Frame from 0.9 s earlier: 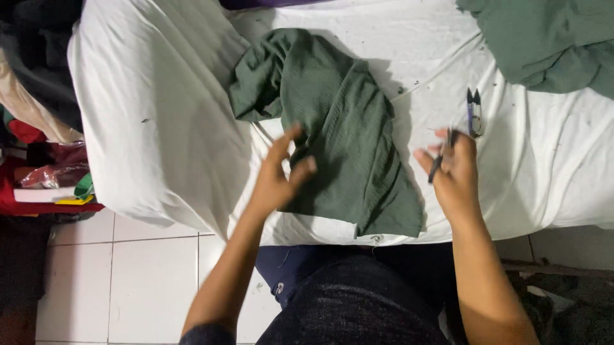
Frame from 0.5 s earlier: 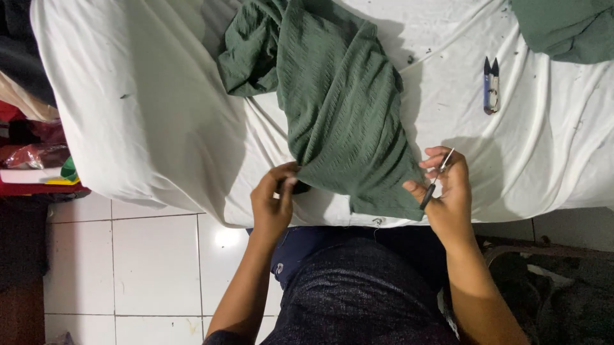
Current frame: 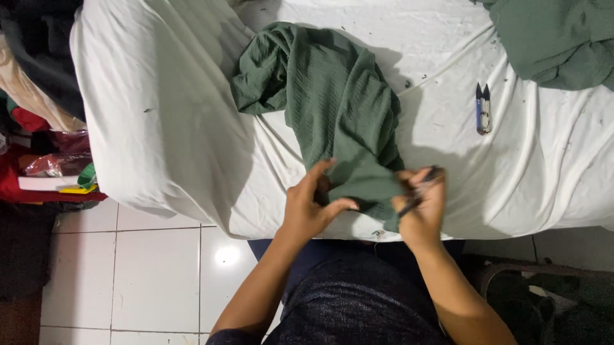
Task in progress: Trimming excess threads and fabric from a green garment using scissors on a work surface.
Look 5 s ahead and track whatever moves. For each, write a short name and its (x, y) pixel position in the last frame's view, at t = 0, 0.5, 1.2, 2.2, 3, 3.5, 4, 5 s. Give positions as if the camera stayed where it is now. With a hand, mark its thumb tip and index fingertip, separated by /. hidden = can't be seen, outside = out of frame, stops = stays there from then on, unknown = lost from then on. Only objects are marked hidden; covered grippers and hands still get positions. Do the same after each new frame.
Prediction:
green garment: (331, 115) (368, 140) (334, 137) (329, 137) (338, 126) (348, 141) (321, 136) (339, 131)
black-handled scissors: (418, 192) (581, 194) (399, 178) (408, 154) (377, 154) (512, 214) (390, 138) (433, 109)
left hand: (357, 208)/(332, 164) (271, 141)/(277, 134) (269, 178)/(280, 171) (298, 159)/(285, 141) (317, 139)/(301, 108) (230, 95)/(232, 93) (220, 100)/(229, 112) (284, 117)/(284, 116)
right hand: (389, 193)/(414, 182) (523, 177)/(558, 180) (381, 199)/(401, 151) (383, 168)/(412, 139) (366, 160)/(394, 143) (475, 218)/(498, 200) (373, 153)/(397, 128) (404, 101)/(437, 93)

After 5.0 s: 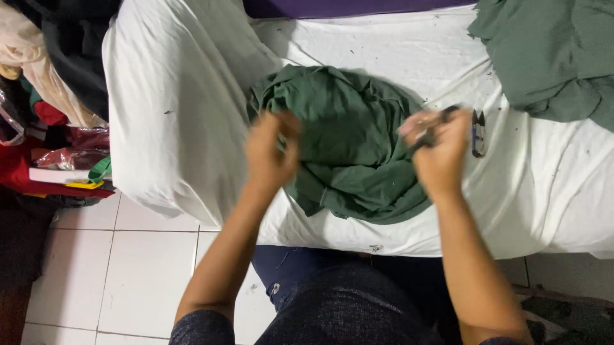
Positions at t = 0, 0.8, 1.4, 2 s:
green garment: (343, 142) (360, 160) (350, 179) (349, 169)
black-handled scissors: (431, 128) (555, 131) (377, 163) (442, 154)
left hand: (293, 126)/(293, 125) (309, 220)/(290, 228) (312, 163)/(308, 153) (259, 125)/(263, 127)
right hand: (404, 119)/(436, 114) (511, 107)/(539, 109) (382, 173)/(401, 149) (431, 158)/(444, 147)

